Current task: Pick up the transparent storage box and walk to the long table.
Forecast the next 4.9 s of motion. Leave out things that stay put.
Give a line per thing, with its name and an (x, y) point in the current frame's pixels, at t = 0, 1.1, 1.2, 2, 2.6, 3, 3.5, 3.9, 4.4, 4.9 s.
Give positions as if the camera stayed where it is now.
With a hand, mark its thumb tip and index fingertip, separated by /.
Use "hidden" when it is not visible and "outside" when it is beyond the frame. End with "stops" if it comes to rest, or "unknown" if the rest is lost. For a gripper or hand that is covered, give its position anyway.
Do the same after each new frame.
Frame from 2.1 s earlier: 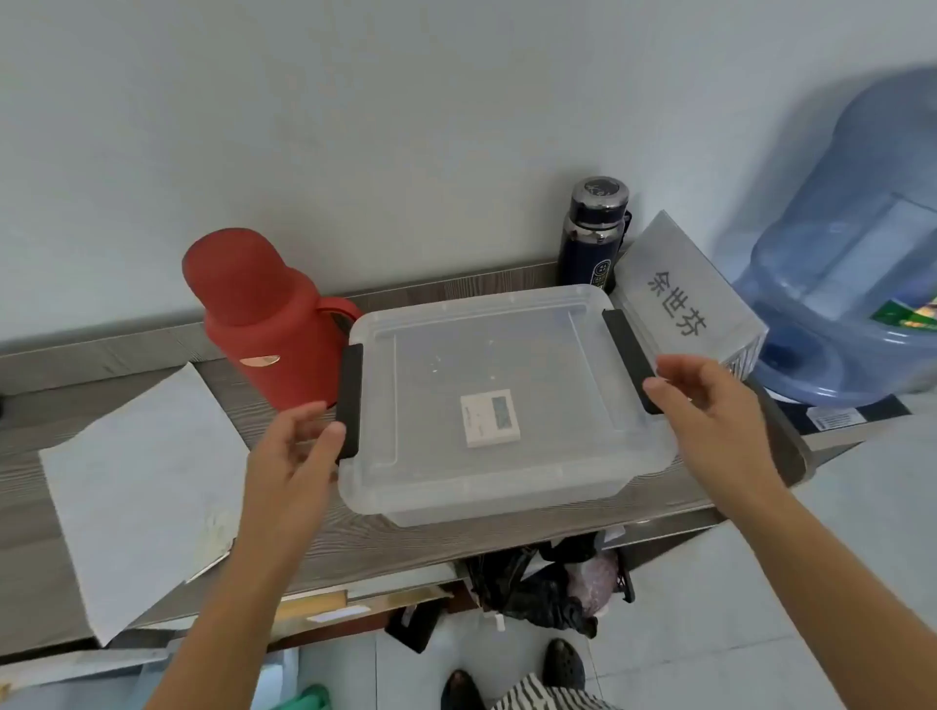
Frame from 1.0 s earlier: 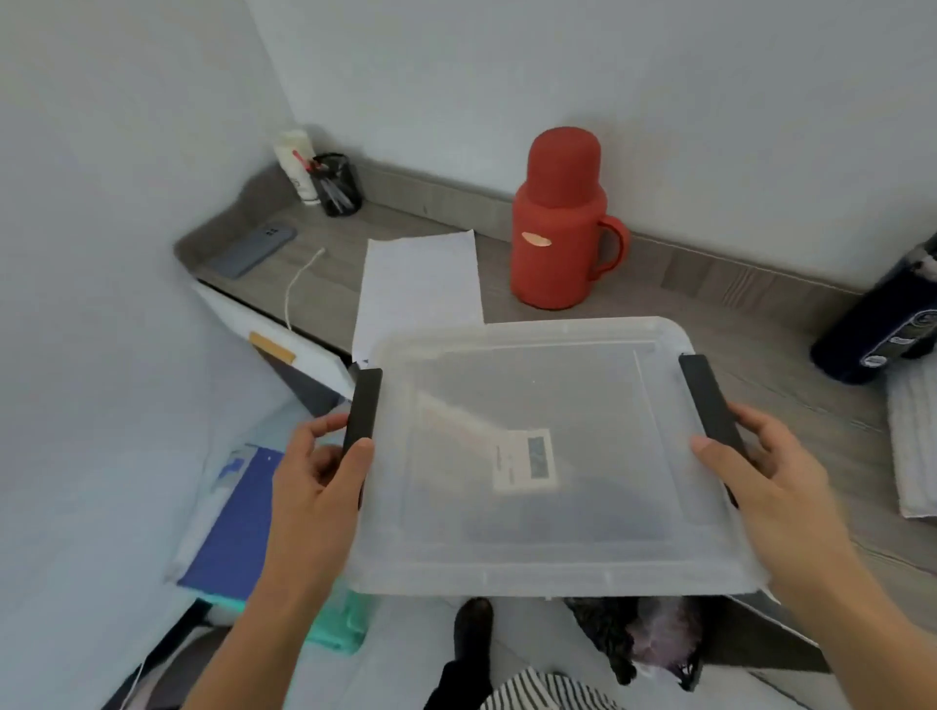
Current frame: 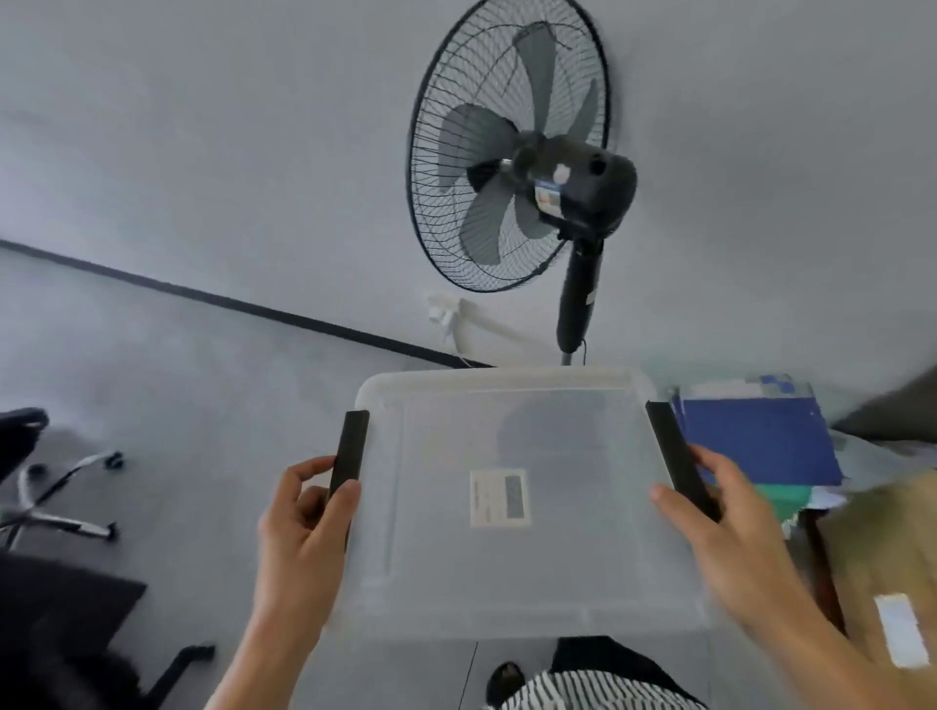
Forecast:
transparent storage box with black latches: (512, 505) (87, 291) (78, 274) outside outside outside outside outside outside outside
transparent box lid: (512, 495) (78, 283) (69, 266) outside outside outside outside outside outside outside
small white digital hygrometer: (501, 498) (81, 280) (69, 265) outside outside outside outside outside outside outside
left hand: (354, 482)/(353, 461) outside outside outside outside outside outside outside outside outside
right hand: (650, 486)/(665, 446) (150, 234)/(154, 219) (136, 222)/(140, 206) outside outside outside outside outside outside outside

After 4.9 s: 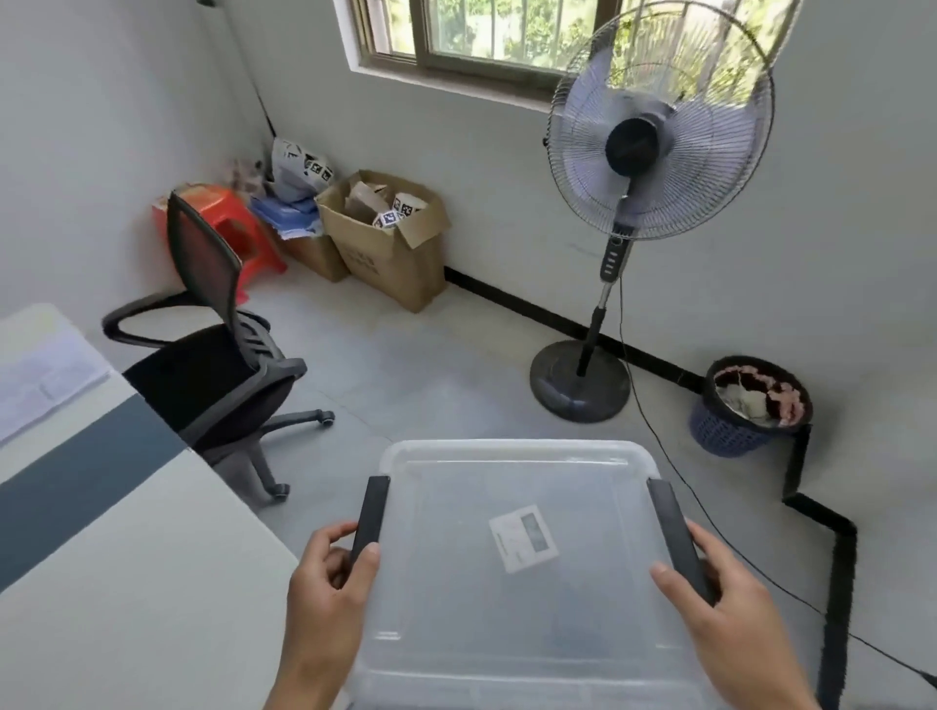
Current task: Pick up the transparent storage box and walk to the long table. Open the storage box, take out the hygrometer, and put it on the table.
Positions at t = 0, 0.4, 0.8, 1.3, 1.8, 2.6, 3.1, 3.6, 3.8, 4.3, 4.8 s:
transparent storage box with black latches: (527, 574) (424, 397) (289, 403) (147, 452) (117, 531) (115, 557) stops
transparent box lid: (527, 564) (420, 391) (283, 400) (139, 453) (106, 537) (113, 563) (106, 560) outside outside outside outside
small white digital hygrometer: (523, 539) (417, 394) (286, 411) (146, 481) (111, 573) (104, 607) stops
left hand: (378, 545)/(375, 528) (311, 442)/(302, 429) (179, 487)/(163, 481) (74, 550)/(44, 579) (104, 618)/(87, 672) (138, 641)/(126, 696) (143, 641)/(144, 666) outside (96, 686)/outside (80, 677)/outside (89, 673)/outside
right hand: (647, 573)/(667, 522) (492, 343)/(488, 314) (335, 334)/(323, 314) (156, 370)/(134, 367) (63, 461)/(40, 471) (65, 475)/(48, 493) (57, 474)/(65, 477) outside outside outside (14, 610)/outside

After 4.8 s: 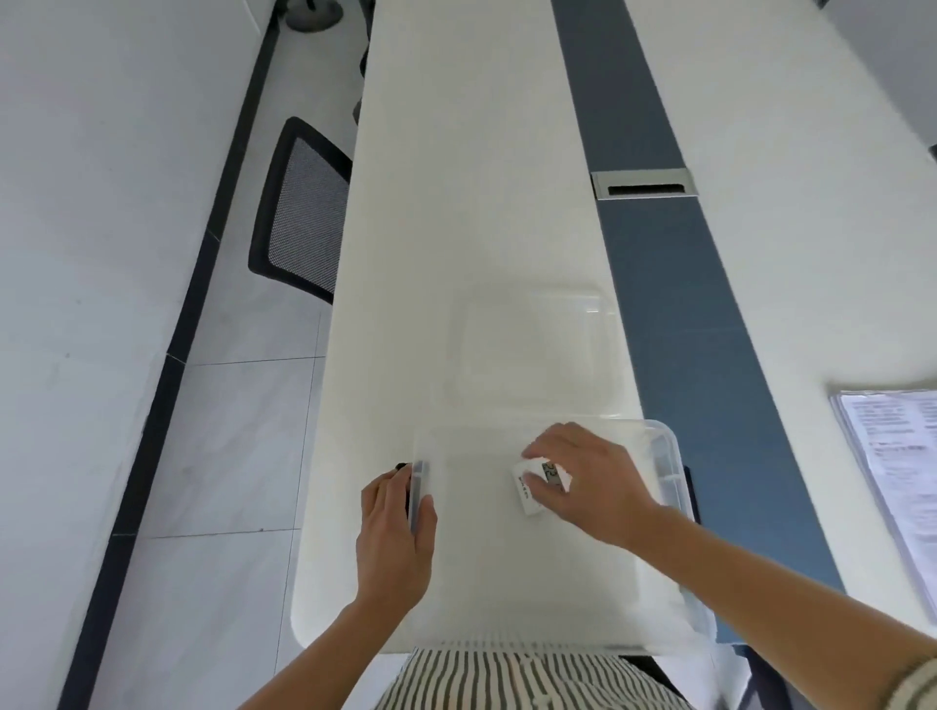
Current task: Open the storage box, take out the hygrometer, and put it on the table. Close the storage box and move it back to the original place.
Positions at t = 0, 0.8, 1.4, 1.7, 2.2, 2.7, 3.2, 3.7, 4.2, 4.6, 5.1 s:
small white digital hygrometer: (540, 485) (536, 472) (540, 520) (544, 525) (536, 536) (560, 547) (664, 524) (752, 370) (745, 340) stops
left hand: (429, 494)/(415, 464) (423, 486)/(415, 451) (509, 530)/(515, 491) (503, 561)/(518, 534) (489, 590)/(510, 545) (506, 558)/(514, 523) (608, 506)/(620, 489) (595, 427)/(565, 423) (582, 427)/(564, 430) (538, 412)/(518, 392) (431, 510)/(400, 483)
right hand: (529, 471)/(523, 447) (531, 532)/(527, 468) (557, 637)/(527, 515) (568, 658)/(517, 534) (561, 659)/(531, 510) (559, 635)/(567, 504) (708, 616)/(718, 503) (745, 377)/(779, 360) (728, 341)/(773, 337) (719, 318)/(737, 305) (621, 360)/(636, 373)

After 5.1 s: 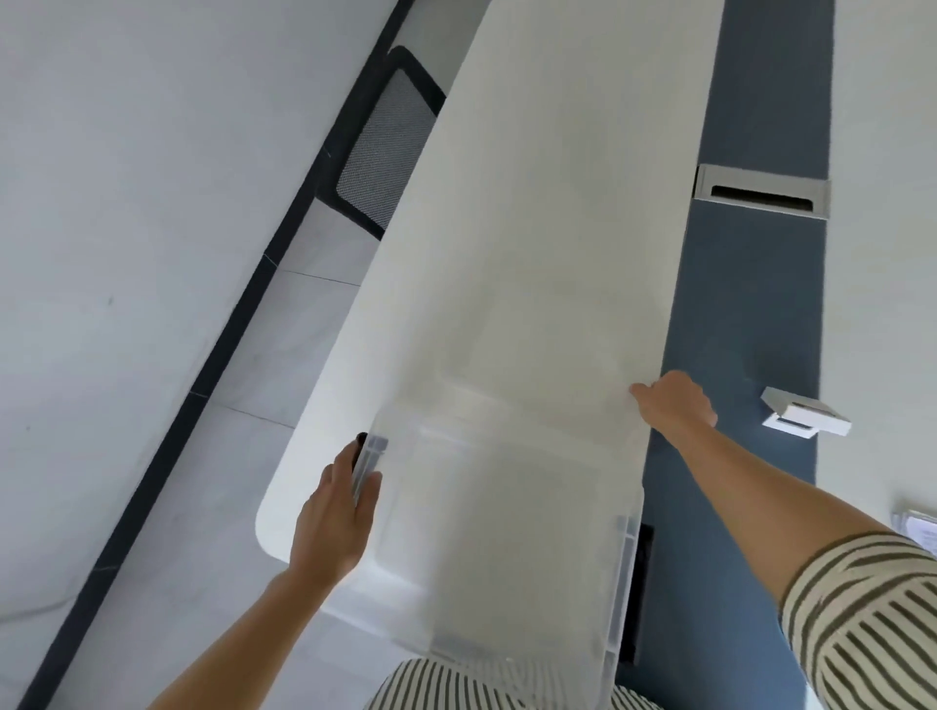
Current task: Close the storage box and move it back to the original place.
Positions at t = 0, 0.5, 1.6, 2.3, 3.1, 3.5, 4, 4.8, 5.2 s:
transparent storage box with black latches: (483, 542) (483, 542) (483, 542) (483, 542) (477, 555) (381, 627) outside outside outside
transparent box lid: (553, 351) (556, 347) (497, 538) (500, 539) (487, 536) (407, 587) outside outside outside
left hand: (375, 473)/(361, 438) (373, 471)/(363, 437) (386, 484)/(368, 424) (391, 487)/(374, 491) (383, 487)/(371, 485) (219, 581)/(219, 526) outside outside outside
right hand: (643, 390)/(654, 409) (675, 382)/(678, 389) (621, 611)/(641, 598) (612, 608)/(656, 584) (598, 596)/(640, 612) (516, 634)/(556, 571) outside/(258, 689) outside outside

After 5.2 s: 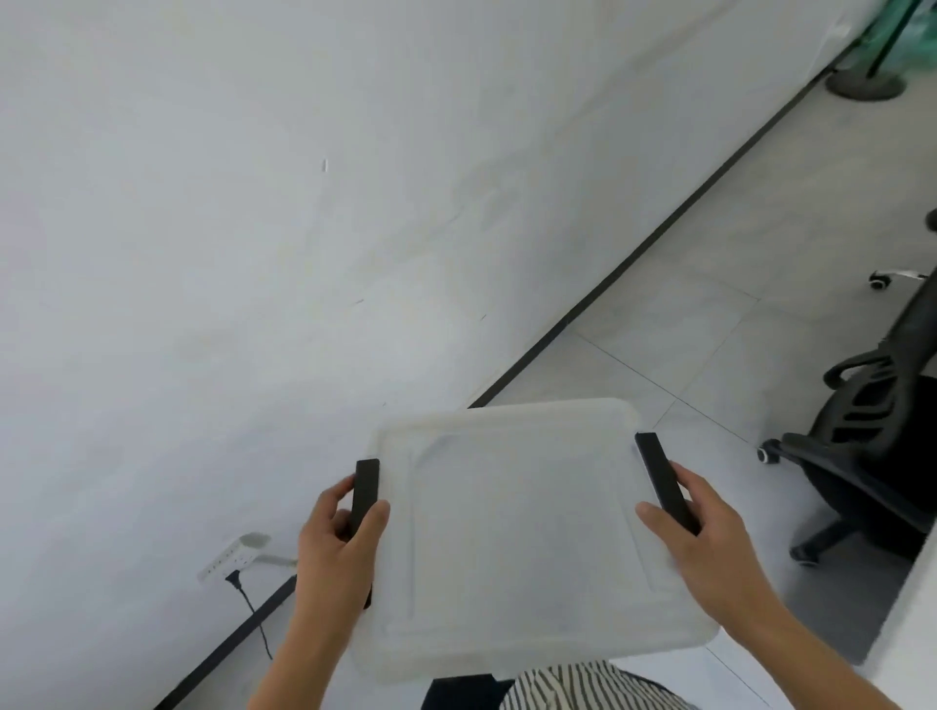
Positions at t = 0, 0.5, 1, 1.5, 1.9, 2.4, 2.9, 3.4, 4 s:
transparent storage box with black latches: (524, 539) (589, 272) (744, 152) (834, 51) outside outside outside outside outside
transparent box lid: (524, 530) (591, 258) (751, 137) (841, 36) outside outside outside outside outside
left hand: (385, 503)/(372, 473) (510, 216)/(509, 203) (692, 95)/(694, 88) (786, 8)/(787, 3) outside outside outside outside outside
right hand: (639, 507)/(650, 465) (680, 271)/(704, 249) (826, 156)/(860, 150) (914, 43)/outside outside outside outside outside outside

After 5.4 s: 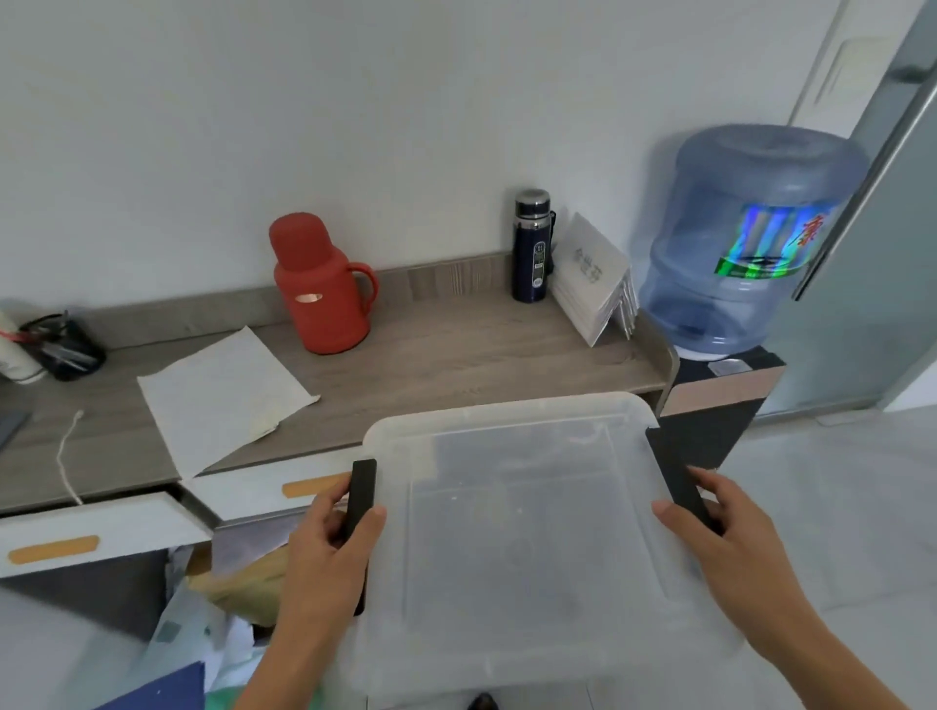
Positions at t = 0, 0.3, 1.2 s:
transparent storage box with black latches: (527, 542) (505, 384) (486, 305)
transparent box lid: (527, 533) (505, 378) (485, 301)
left hand: (381, 507)/(369, 474) (391, 365)/(378, 341) (402, 302)/(391, 288)
right hand: (659, 499)/(673, 467) (604, 353)/(619, 327) (549, 290)/(561, 263)

